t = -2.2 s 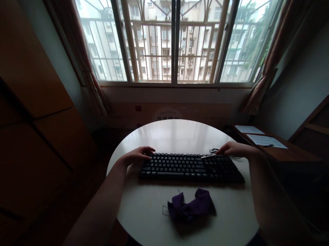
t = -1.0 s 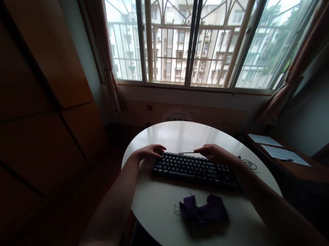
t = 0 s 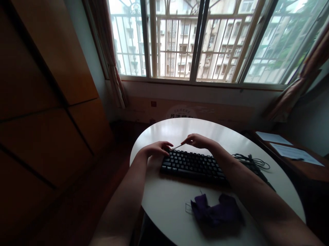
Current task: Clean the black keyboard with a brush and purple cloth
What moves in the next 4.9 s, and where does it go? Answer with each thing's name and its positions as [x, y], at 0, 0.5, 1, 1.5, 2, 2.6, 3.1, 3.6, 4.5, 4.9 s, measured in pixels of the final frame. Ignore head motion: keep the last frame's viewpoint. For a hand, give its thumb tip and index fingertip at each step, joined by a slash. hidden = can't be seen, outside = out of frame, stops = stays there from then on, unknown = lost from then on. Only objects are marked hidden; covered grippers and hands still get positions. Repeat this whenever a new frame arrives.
thin cleaning brush: [182, 145] [182, 142] [197, 142] [192, 132] [190, 132] [188, 140] [190, 138] [198, 131] [203, 144] [205, 142]
left hand: [169, 157]/[173, 148] [169, 156]/[173, 147] [176, 147]/[175, 146] [183, 141]/[181, 147] [180, 140]/[179, 146] [180, 148]/[179, 151] stops
right hand: [186, 143]/[181, 145] [185, 141]/[180, 143] [202, 140]/[196, 141] [200, 127]/[195, 124] [186, 133]/[187, 139] [185, 145]/[187, 147] [186, 142]/[188, 144] [195, 135]/[194, 136] [203, 149]/[202, 146] [204, 146]/[202, 143]

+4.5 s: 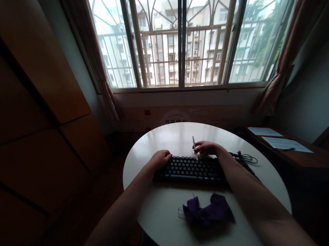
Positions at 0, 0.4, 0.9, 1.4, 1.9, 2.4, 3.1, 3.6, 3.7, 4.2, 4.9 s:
thin cleaning brush: [195, 148] [196, 145] [195, 145] [205, 140] [211, 150] [212, 138] [221, 139] [220, 134] [219, 132] [220, 144] [226, 166]
left hand: [171, 155]/[171, 157] [172, 155]/[171, 157] [171, 155]/[171, 157] [171, 155]/[171, 157] [171, 154]/[171, 157] [171, 154]/[171, 157] [166, 149]/[164, 153] [162, 145]/[160, 152] [162, 145]/[160, 152] [173, 149]/[171, 153] [192, 168]/[192, 157]
right hand: [194, 152]/[194, 149] [195, 149]/[194, 147] [195, 149]/[194, 146] [205, 144]/[203, 141] [212, 154]/[211, 151] [210, 141]/[211, 139] [212, 136]/[218, 141] [213, 135]/[214, 140] [212, 130]/[212, 138] [221, 149]/[223, 154] [223, 166]/[224, 173]

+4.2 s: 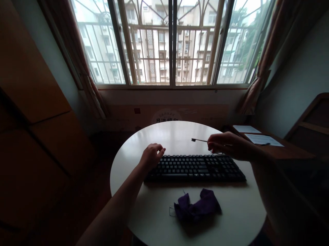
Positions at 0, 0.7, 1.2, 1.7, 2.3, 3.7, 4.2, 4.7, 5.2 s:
thin cleaning brush: [210, 142] [215, 163] [212, 166] [210, 166] [210, 166] [229, 165] [224, 166] [242, 192] [219, 146]
left hand: [164, 149]/[162, 153] [183, 167]/[183, 156] stops
right hand: [211, 147]/[212, 152] [212, 164]/[213, 170] [208, 165]/[209, 170] [207, 165]/[205, 168] [210, 170]/[209, 174] [230, 172]/[232, 178] [224, 172]/[225, 177] [245, 204]/[251, 214] [221, 144]/[222, 147]

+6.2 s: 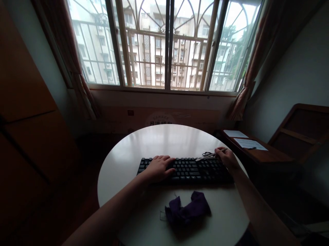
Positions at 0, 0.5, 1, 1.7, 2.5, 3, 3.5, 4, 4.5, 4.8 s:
thin cleaning brush: [211, 155] [223, 155] [214, 160] [221, 161] [218, 160] [215, 161] [216, 160] [223, 160] [221, 160] [224, 158]
right hand: [215, 149]/[215, 152] [226, 148]/[227, 148] [218, 152]/[220, 154] [223, 151]/[226, 155] [222, 150]/[224, 154] [219, 150]/[220, 154] [221, 150]/[221, 154] [229, 148]/[229, 152] [225, 149]/[225, 153] [230, 148]/[231, 152]

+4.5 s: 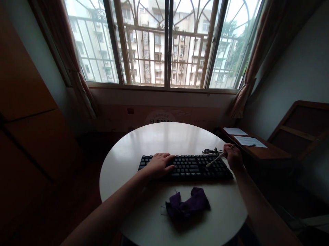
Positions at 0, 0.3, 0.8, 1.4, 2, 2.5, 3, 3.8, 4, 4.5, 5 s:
thin cleaning brush: [220, 156] [223, 155] [213, 160] [223, 159] [224, 156] [214, 157] [219, 145] [213, 142] [212, 144] [207, 148] [186, 171]
left hand: [175, 167]/[176, 157] [175, 167]/[176, 157] [175, 167]/[176, 157] [175, 167]/[176, 156] [175, 167]/[176, 157] [175, 167]/[176, 157] [175, 167]/[175, 156] [154, 155]/[153, 152] [152, 154]/[153, 155] stops
right hand: [224, 145]/[224, 149] [229, 144]/[229, 149] [216, 148]/[216, 154] [226, 145]/[227, 151] [230, 144]/[229, 149] [220, 146]/[219, 151] [223, 145]/[221, 146] [219, 147]/[216, 144] [219, 147]/[215, 145] [216, 149]/[212, 147] [197, 173]/[191, 170]

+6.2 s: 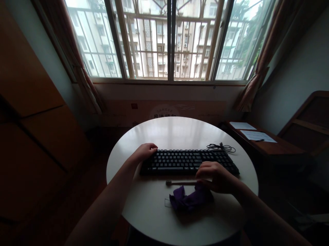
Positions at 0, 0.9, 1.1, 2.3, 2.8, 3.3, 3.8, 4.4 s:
purple cloth: [191, 199] [194, 189] [200, 176] [172, 148] [146, 143] [132, 140] [132, 142] [136, 144]
left hand: [157, 149]/[158, 150] [157, 149]/[158, 150] [158, 149]/[159, 149] [162, 144]/[166, 142] [138, 135]/[141, 135] [124, 134]/[127, 130] [132, 136]/[135, 134] [133, 135]/[135, 137]
right hand: [199, 183]/[198, 182] [199, 187]/[198, 186] [207, 172]/[209, 171] [182, 147]/[182, 148] [185, 144]/[183, 143] stops

